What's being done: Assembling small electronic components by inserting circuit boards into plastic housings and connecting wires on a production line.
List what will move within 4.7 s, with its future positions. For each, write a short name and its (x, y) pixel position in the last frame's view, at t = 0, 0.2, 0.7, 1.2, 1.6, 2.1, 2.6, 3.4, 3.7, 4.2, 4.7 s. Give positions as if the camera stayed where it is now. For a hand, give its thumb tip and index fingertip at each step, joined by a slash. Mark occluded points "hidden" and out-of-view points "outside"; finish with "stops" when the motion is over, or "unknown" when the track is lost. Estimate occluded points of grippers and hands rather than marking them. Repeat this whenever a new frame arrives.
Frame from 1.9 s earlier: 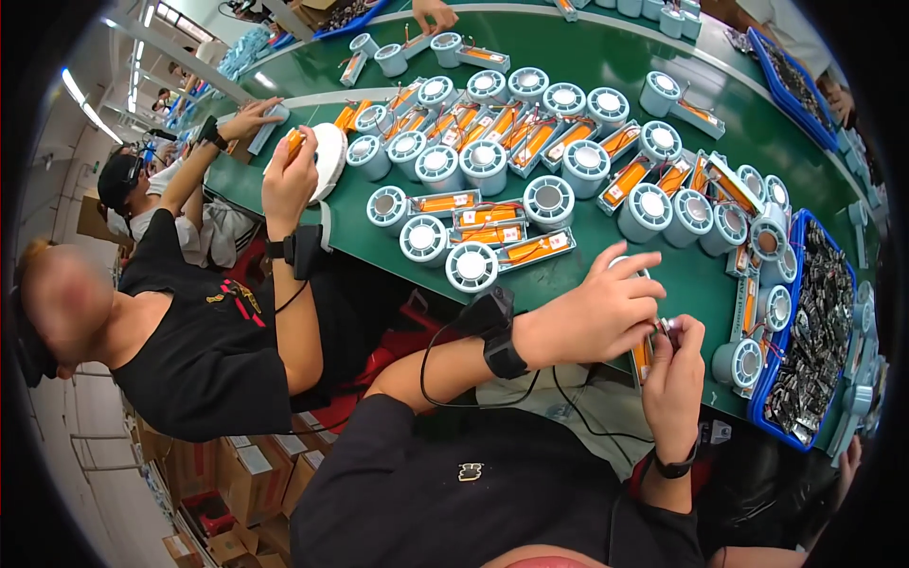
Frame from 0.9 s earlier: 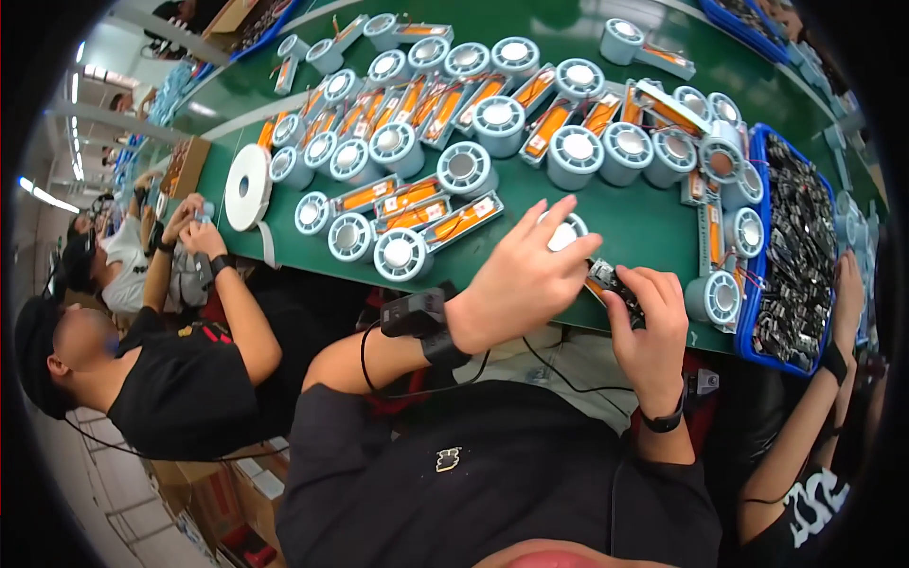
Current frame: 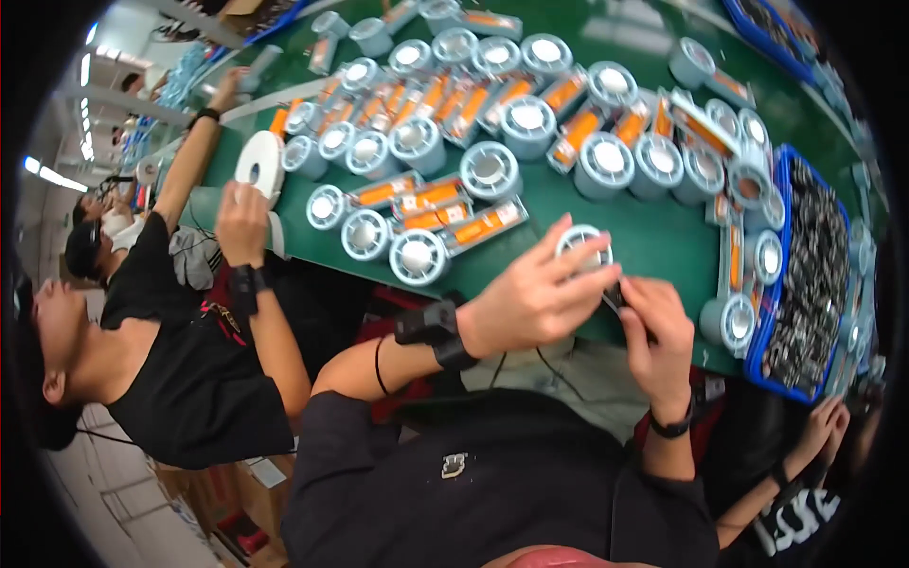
light blue handheld fan housing: (592, 267) (598, 271) (661, 199) outside (697, 31) stops
black circuit board: (615, 295) (625, 309) (692, 234) outside (726, 41) stops
light blue handheld fan housing: (457, 17) (457, 17) (457, 17) (457, 17) (521, 16) (637, 265) (619, 256) (626, 256) (630, 252) (623, 258) (632, 254)
light blue handheld fan housing: (378, 31) (378, 31) (378, 31) (378, 31) (378, 31) (378, 31) (472, 17) (241, 150) (269, 242) (281, 236) (299, 228)
light blue handheld fan housing: (739, 166) (739, 166) (739, 166) (739, 166) (739, 166) (739, 166) (739, 166) (739, 166) (739, 166) (739, 166) (761, 168)
left hand: (580, 304)/(592, 294) (586, 298)/(591, 288) (619, 225)/(618, 216) (587, 16)/(591, 14) (532, 22)/(532, 8) (622, 276)/(630, 273) (485, 27)/(462, 15) (250, 153)/(229, 146) (284, 229)/(261, 240) (403, 78)/(393, 65) (750, 203)/(755, 137)
right hand: (626, 309)/(621, 286) (640, 318)/(629, 292) (662, 324)/(673, 275) (643, 325)/(647, 292) (638, 318)/(639, 285) (653, 349)/(676, 314) (612, 319)/(641, 269) (620, 322)/(641, 273) (628, 316)/(646, 272) stops

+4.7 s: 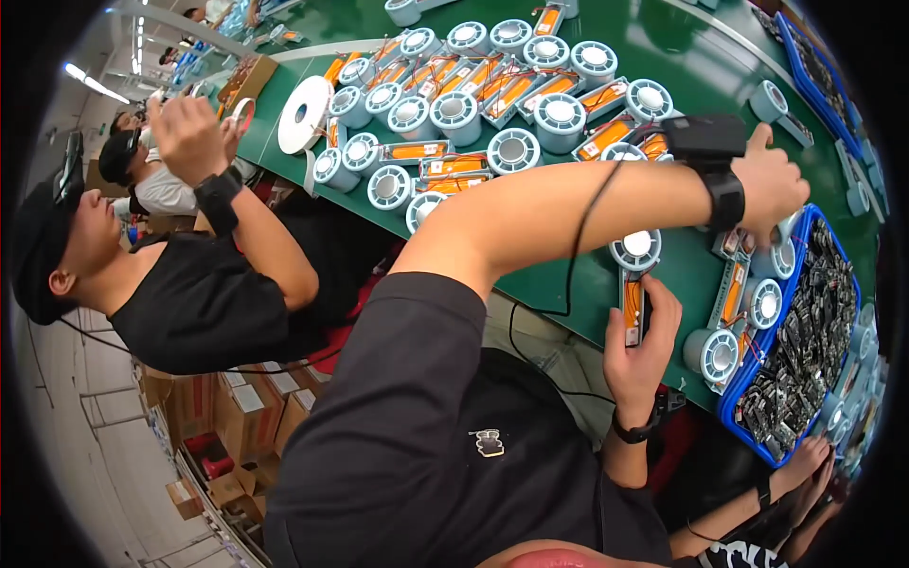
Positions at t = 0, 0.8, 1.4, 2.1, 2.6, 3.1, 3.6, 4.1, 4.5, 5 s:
light blue handheld fan housing: (635, 264) (594, 294) (621, 302) (624, 285) (624, 285) (624, 285) (630, 283) (628, 283) (640, 262) (640, 262)
light blue handheld fan housing: (781, 220) (549, 152) (565, 202) (556, 194) stops
black circuit board: hidden hidden hidden (778, 342) (606, 385) (563, 303) (549, 271) (553, 278) (557, 296) (586, 277)
left hand: (764, 252)/(783, 190) (599, 181)/(583, 85) (556, 208)/(589, 185) (573, 318)/(591, 301) (580, 354)/(594, 347) (567, 316)/(577, 284) (558, 285)/(554, 248) (559, 291)/(563, 244) (568, 312)/(576, 273) (595, 290)/(610, 256)
right hand: (618, 317)/(642, 281) (609, 352)/(619, 308) (626, 360)/(643, 318) (778, 352)/(788, 337) (607, 409)/(626, 387) (591, 353)/(604, 343) (584, 342)/(585, 320) (599, 361)/(580, 331) (599, 325)/(605, 301) (601, 303)/(601, 289)

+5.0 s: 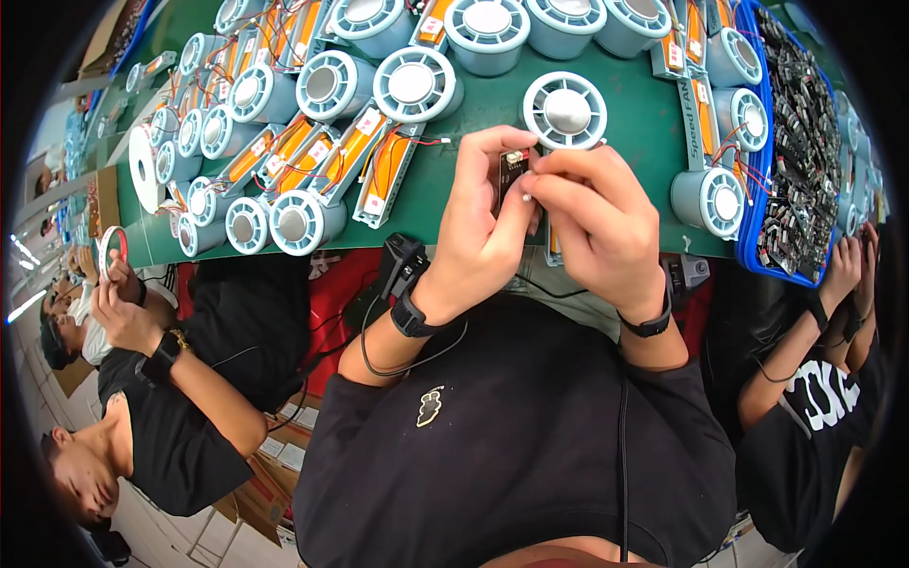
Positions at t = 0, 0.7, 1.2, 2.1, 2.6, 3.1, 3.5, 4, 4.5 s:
black circuit board: (510, 176) (523, 176) (527, 178) (534, 208) (521, 168) (528, 181) (534, 191) (545, 191) (546, 190)
left hand: (529, 185)/(524, 136) (523, 199)/(538, 148) (532, 208)/(542, 155) (540, 231)/(561, 192) (511, 181)/(526, 131) (522, 199)/(535, 155) (528, 204)/(537, 168) (539, 201)/(553, 168) (535, 194)/(552, 174)
right hand: (544, 198)/(535, 184) (549, 181)/(551, 172) (551, 176)/(555, 171) (562, 191)/(577, 186) (575, 154)/(576, 135) (575, 178)/(554, 156) (573, 199)/(558, 178) (574, 189)/(561, 168) (560, 182)/(578, 155)

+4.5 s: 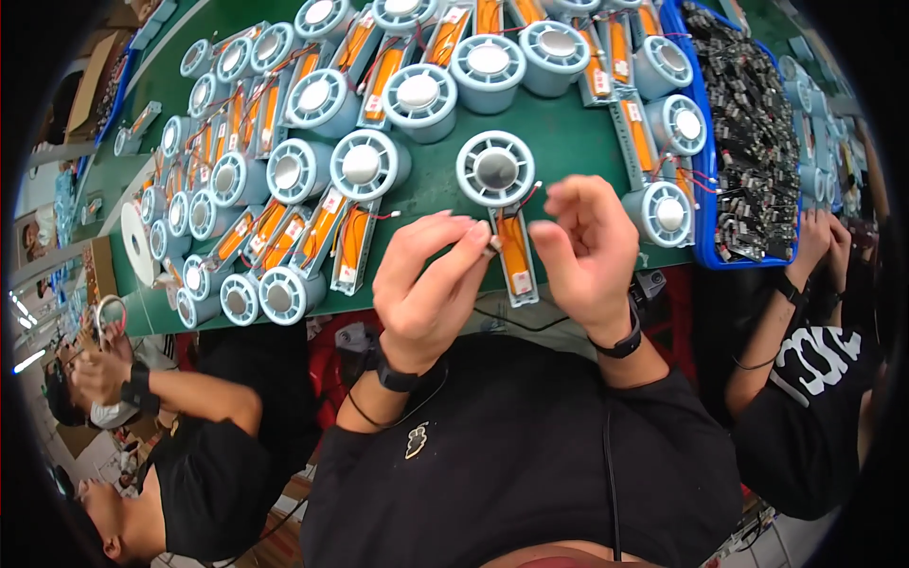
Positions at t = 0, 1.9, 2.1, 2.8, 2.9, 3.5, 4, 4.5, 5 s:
light blue handheld fan housing: (500, 190) (500, 190) (500, 190) (490, 183) (494, 184) (494, 180) (489, 185) (494, 184) outside
black circuit board: (487, 246) (435, 199) (452, 249) (551, 222) (548, 226) (554, 237) (537, 242) (534, 239) outside
left hand: (481, 250)/(486, 232) (487, 246)/(495, 224) (486, 244)/(495, 214) (518, 219)/(525, 207) (510, 209)/(520, 194) (483, 199)/(491, 193) (483, 216)/(487, 206) (493, 214)/(487, 209) outside
right hand: (499, 235)/(511, 208) (521, 239)/(500, 199) (564, 229)/(559, 186) (549, 221)/(557, 206) (543, 222)/(551, 206) (538, 224)/(547, 192) (520, 233)/(524, 200) (545, 232)/(532, 204) (597, 245)/(548, 206)

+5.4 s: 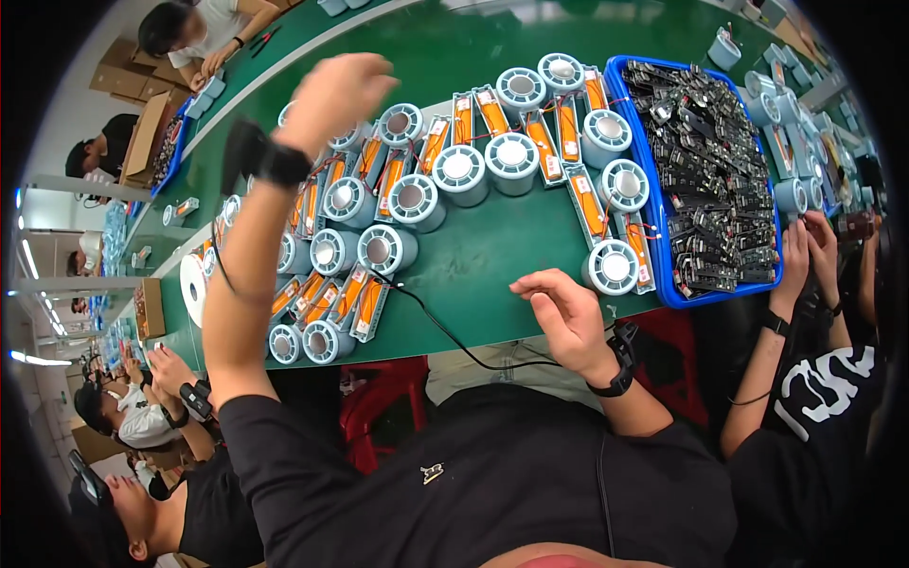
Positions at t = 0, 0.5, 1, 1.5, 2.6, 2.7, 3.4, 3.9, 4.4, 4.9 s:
light blue handheld fan housing: (304, 86) (329, 108) (329, 108) (329, 108) hidden hidden hidden hidden hidden hidden
black circuit board: (330, 64) (352, 79) (352, 79) hidden hidden hidden hidden hidden hidden hidden
light blue handheld fan housing: (508, 153) (502, 229) (498, 285) (484, 273) stops
black circuit board: hidden hidden (681, 128) (727, 120) (453, 314) (458, 306) (475, 313) (477, 308) (482, 306) (459, 286)
left hand: (380, 97)/(375, 78) (484, 298)/(509, 242) (486, 303)/(501, 286) (464, 323)/(460, 299) (467, 318)/(461, 278) (465, 318)/(468, 281) (463, 311)/(482, 292) (473, 316)/(483, 291) (473, 311)/(491, 292) (456, 297)/(466, 279)
right hand: (530, 298)/(516, 287) (603, 354)/(593, 353) (691, 129)/(676, 110) (727, 139)/(733, 113) (493, 308)/(484, 301) (491, 307)/(484, 300) (491, 305)/(485, 298) (496, 305)/(488, 298) (498, 303)/(506, 300) (518, 336)/(491, 319)

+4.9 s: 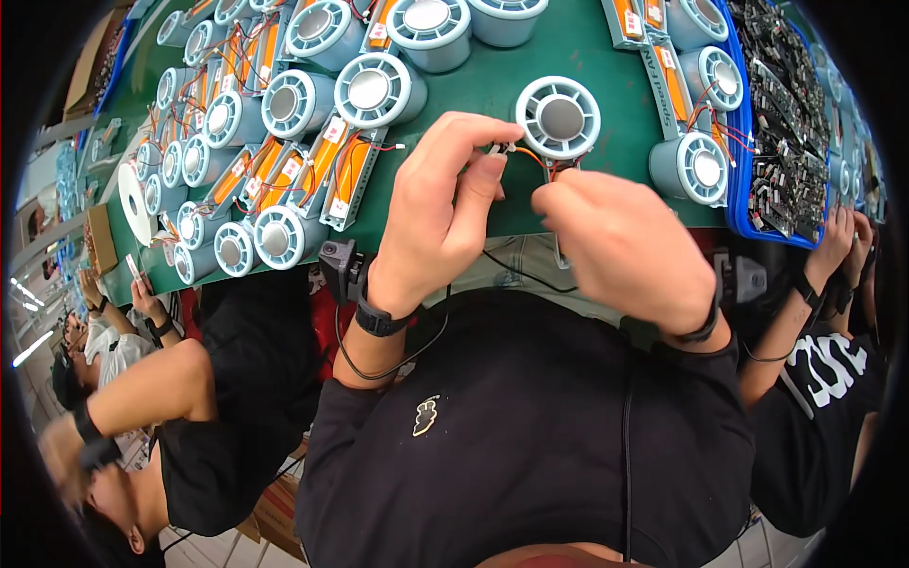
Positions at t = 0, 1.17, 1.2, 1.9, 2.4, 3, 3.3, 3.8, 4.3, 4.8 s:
black circuit board: (500, 149) (520, 191) (523, 191) (523, 194) (509, 186) (534, 195) (546, 199) (522, 198) (525, 185) (528, 192)
left hand: (492, 163)/(512, 140) (515, 201)/(521, 158) (515, 201)/(522, 159) (523, 203)/(528, 166) (539, 213)/(544, 181) (533, 207)/(542, 186) (528, 202)/(546, 176) (531, 212)/(541, 170) (540, 207)/(539, 161) (533, 211)/(535, 168)
right hand: (567, 230)/(536, 201) (560, 175)/(545, 158) (560, 175)/(545, 159) (556, 185)/(545, 175) (570, 194)/(557, 182) (563, 189)/(573, 171) (575, 170)/(584, 159) (564, 182)/(560, 168) stops

